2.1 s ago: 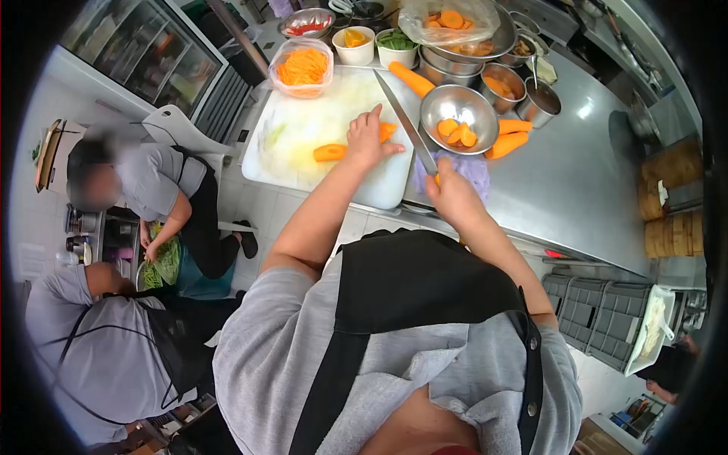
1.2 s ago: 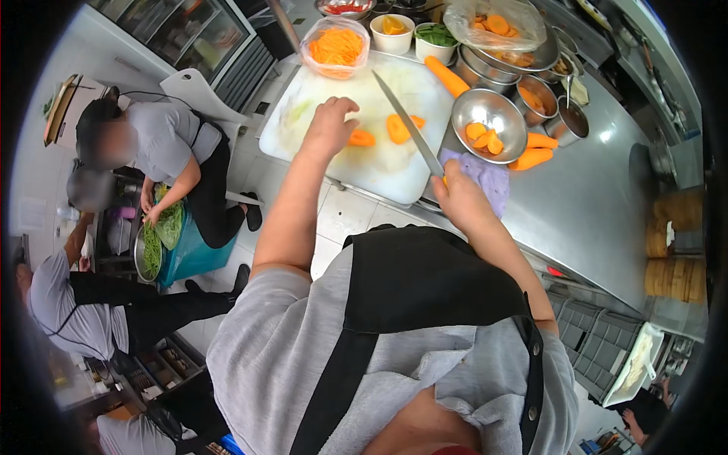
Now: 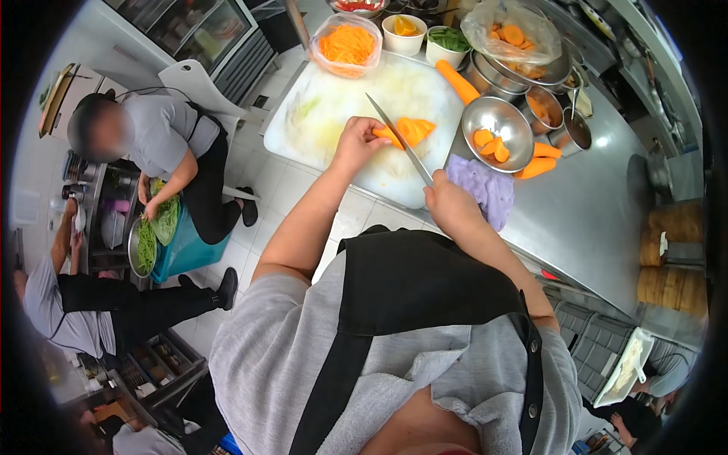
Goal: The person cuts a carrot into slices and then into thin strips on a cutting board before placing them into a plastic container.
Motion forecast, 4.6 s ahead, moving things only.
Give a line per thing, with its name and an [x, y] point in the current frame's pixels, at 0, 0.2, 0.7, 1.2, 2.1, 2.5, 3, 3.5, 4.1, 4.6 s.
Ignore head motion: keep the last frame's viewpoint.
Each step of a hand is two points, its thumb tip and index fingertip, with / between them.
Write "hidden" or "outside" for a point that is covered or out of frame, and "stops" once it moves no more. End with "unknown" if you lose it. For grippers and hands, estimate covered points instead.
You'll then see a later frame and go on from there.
kitchen knife with yellow handle: [414, 158] [411, 158] [411, 149] [411, 154] [404, 153] [405, 152] [406, 151] [405, 152] [405, 153] [401, 148]
right hand: [431, 191]/[440, 189] [424, 193]/[433, 189] [420, 188]/[429, 186] [417, 185]/[425, 180] [411, 193]/[423, 192] [417, 193]/[425, 192] [422, 190]/[424, 186] [417, 185]/[420, 183] [417, 191]/[422, 189] [415, 186]/[417, 183]

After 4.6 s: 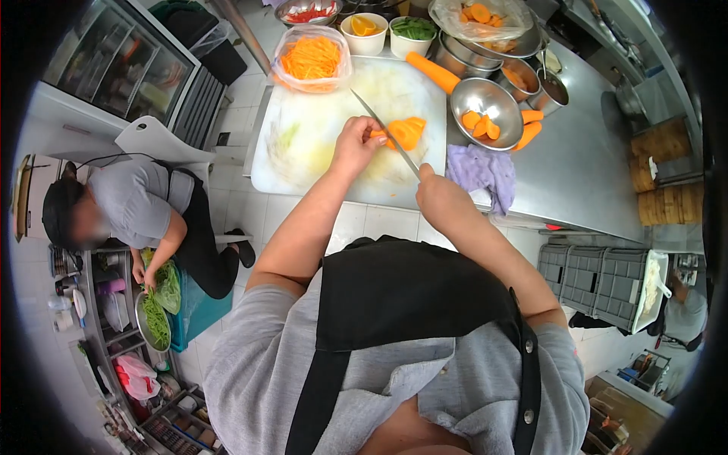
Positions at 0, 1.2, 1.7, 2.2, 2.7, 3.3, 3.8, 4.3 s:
peeled carrot piece: [379, 135] [378, 132] [377, 134] [378, 133] [377, 131] [375, 133] [377, 132] [367, 108]
left hand: [382, 139]/[377, 129] [378, 137]/[373, 129] [378, 136]/[374, 130] [378, 136]/[374, 130] [377, 137]/[373, 130] [376, 136]/[372, 132] [377, 139]/[373, 129] [367, 116]/[363, 106]
right hand: [429, 189]/[429, 184] [425, 194]/[427, 188] [422, 189]/[422, 184] [415, 182]/[415, 178] [419, 182]/[423, 179] [420, 184]/[418, 179] [418, 183]/[418, 178] [418, 177]/[426, 171]

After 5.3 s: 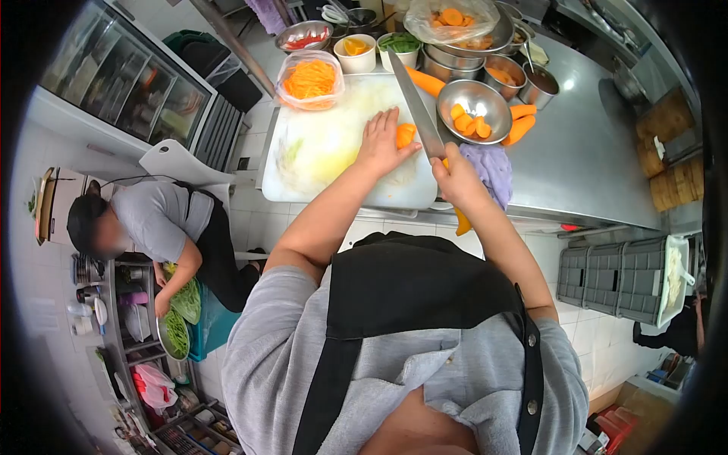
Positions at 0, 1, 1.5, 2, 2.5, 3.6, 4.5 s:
kitchen knife with yellow handle: [427, 127] [440, 134] [432, 139] [421, 142] [423, 144] [425, 141] [405, 120]
pile of thin carrot slices: [404, 135] [404, 133] [395, 137] [388, 139] [387, 139] [392, 141] [397, 139]
left hand: [416, 146]/[393, 109] [406, 141]/[406, 124] [404, 151]/[382, 101] [394, 160]/[378, 122] [388, 158]/[374, 127] [389, 140]/[385, 130] [390, 141]/[387, 136]
right hand: [433, 162]/[441, 162] [445, 169]/[455, 166] [437, 173]/[448, 172] [428, 175]/[440, 173] [431, 178]/[442, 176] [436, 167]/[446, 165] [422, 135]/[422, 132]

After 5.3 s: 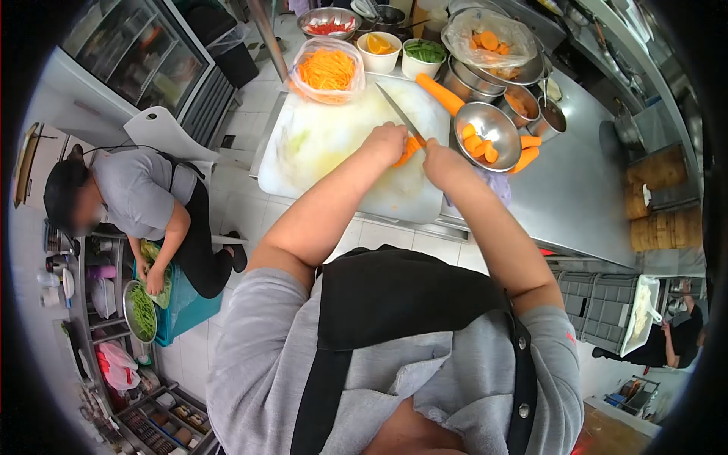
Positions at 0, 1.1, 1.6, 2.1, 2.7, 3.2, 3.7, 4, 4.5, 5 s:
right hand: [432, 156]/[433, 153] [430, 151]/[430, 147] [427, 162]/[428, 158] [425, 157]/[425, 150] [425, 157]/[426, 153] [424, 156]/[425, 154] [425, 156]/[426, 154] [423, 158]/[424, 157] [418, 168]/[419, 165] [421, 159]/[422, 156]

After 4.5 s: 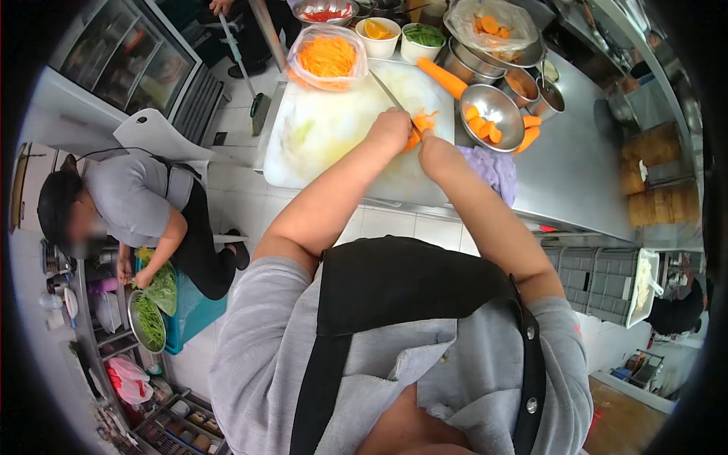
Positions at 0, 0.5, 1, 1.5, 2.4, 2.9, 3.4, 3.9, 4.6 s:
left hand: [404, 136]/[404, 134] [397, 128]/[397, 127] [396, 123]/[396, 126] [397, 125]/[397, 129] [400, 124]/[399, 127] [397, 124]/[394, 128] [398, 126]/[396, 130] [395, 136]/[393, 130] [392, 135]/[393, 126]

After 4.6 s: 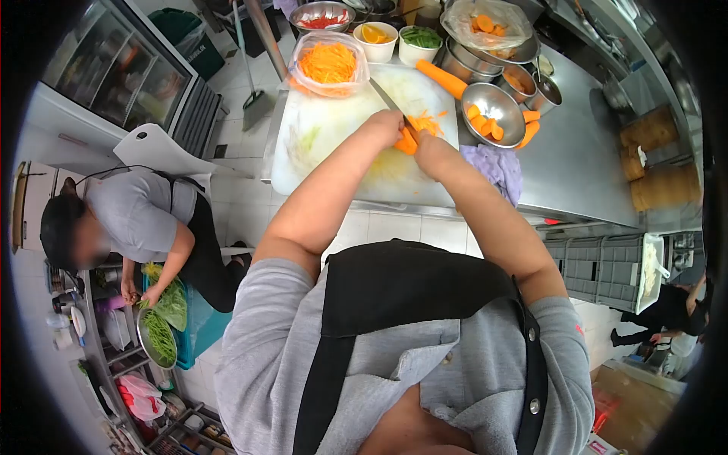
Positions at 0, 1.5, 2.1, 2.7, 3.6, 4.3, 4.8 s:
right hand: [424, 145]/[425, 141] [427, 149]/[427, 148] [426, 151]/[427, 150] [423, 155]/[425, 153] [421, 154]/[421, 152] stops

